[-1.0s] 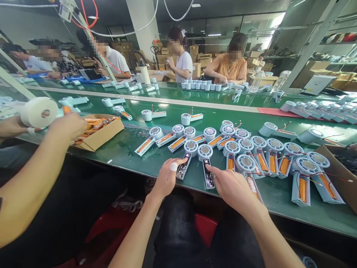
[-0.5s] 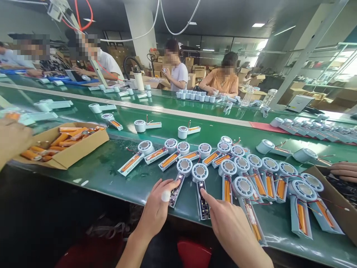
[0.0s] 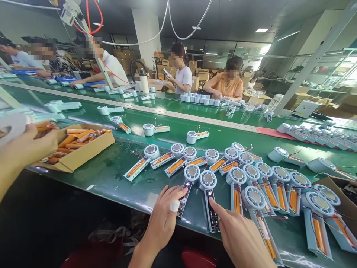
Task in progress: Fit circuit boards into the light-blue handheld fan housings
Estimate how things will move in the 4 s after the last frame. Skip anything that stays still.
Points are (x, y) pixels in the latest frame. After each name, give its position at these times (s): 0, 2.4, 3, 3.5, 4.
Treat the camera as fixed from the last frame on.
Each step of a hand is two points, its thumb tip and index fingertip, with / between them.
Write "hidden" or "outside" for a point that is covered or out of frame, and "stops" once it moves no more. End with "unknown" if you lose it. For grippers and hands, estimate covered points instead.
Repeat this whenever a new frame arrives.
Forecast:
light-blue fan housing with circuit board: (187, 186) (277, 151) stops
light-blue fan housing with circuit board: (210, 197) (286, 153) stops
light-blue fan housing with orange battery: (196, 136) (196, 136) (214, 138) (228, 126) (200, 201)
light-blue fan housing with orange battery: (244, 151) (244, 151) (223, 144) (240, 130) (211, 183)
right hand: (225, 222)/(209, 200) (262, 158)/(261, 154) (219, 142)/(217, 138) (230, 142)/(235, 143) (204, 210)/(201, 201)

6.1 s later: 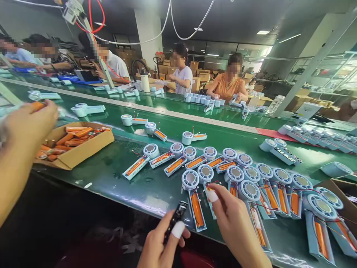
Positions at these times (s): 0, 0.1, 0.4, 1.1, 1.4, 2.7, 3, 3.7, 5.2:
light-blue fan housing with orange battery: (194, 197) (194, 197) (194, 197) (194, 197) (194, 197) (192, 208) stops
narrow black circuit board: hidden (170, 216) (177, 211) (191, 203) (174, 194) (178, 210) (175, 207) (181, 212) (183, 214)
right hand: (209, 196)/(203, 188) (206, 191)/(200, 185) (200, 190)/(194, 186) (202, 194)/(193, 192) (195, 199)/(187, 200) unknown

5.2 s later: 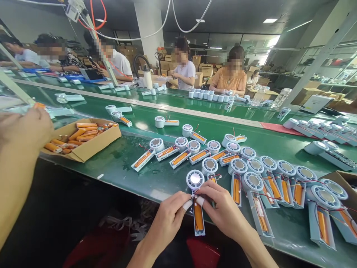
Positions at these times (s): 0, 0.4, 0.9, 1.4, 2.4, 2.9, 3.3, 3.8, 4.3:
narrow black circuit board: (189, 201) (188, 207) (183, 205) (187, 199) (180, 203) (183, 202) (184, 202) (186, 202) (180, 207)
left hand: (188, 202)/(196, 203) (183, 207)/(194, 201) (186, 204)/(188, 197) (190, 202)/(195, 202) (188, 202)/(191, 199) unknown
right hand: (199, 199)/(193, 197) (199, 185)/(194, 185) (199, 198)/(192, 194) (197, 204)/(190, 200) (198, 195)/(190, 194) (198, 200)/(194, 195) (199, 194)/(195, 188) (197, 193)/(194, 185) (197, 197)/(188, 197)

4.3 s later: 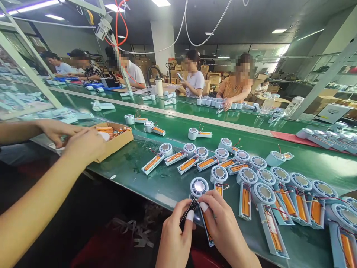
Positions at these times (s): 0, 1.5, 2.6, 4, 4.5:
light-blue fan housing with orange battery: (204, 206) (204, 207) (203, 208) (196, 211) (195, 211)
narrow black circuit board: (188, 213) (194, 207) hidden (215, 209) (206, 245)
left hand: (189, 213)/(193, 202) (191, 212)/(200, 202) (188, 209)/(202, 201) (200, 206)/(198, 197) (199, 207)/(196, 202)
right hand: (205, 203)/(196, 203) (205, 201)/(202, 208) (207, 202)/(200, 205) (213, 215)/(212, 204) (196, 252)/(208, 261)

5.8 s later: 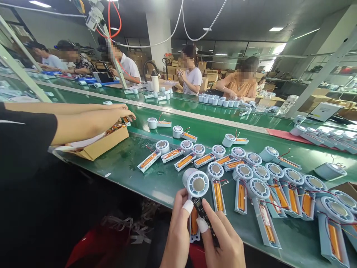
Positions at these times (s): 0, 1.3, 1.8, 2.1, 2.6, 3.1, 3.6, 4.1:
light-blue fan housing with orange battery: (217, 186) (217, 186) (217, 186) (217, 186) (217, 186) (214, 184) (214, 201) (214, 201)
narrow black circuit board: (203, 215) hidden hidden hidden (181, 188) stops
narrow black circuit board: hidden hidden hidden outside (202, 201) (201, 191) (202, 202) (200, 200)

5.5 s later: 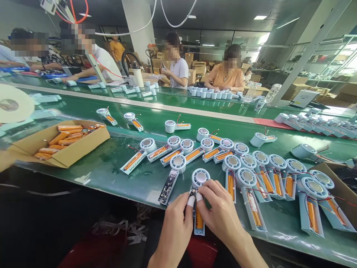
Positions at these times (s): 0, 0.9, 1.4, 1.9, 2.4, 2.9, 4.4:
narrow black circuit board: (191, 197) (192, 196) (186, 198) (190, 196) (187, 200) (185, 205) (185, 200)
left hand: (190, 199)/(198, 201) (191, 198)/(195, 209) (184, 202)/(187, 191) (191, 201)/(197, 200) (192, 203)/(194, 203) (188, 203)/(188, 189) (183, 204)/(192, 188)
right hand: (201, 193)/(196, 199) (201, 194)/(194, 194) (203, 192)/(196, 192) (201, 198)/(194, 200) (199, 203)/(192, 205) (202, 193)/(197, 196) (228, 209)/(222, 196)

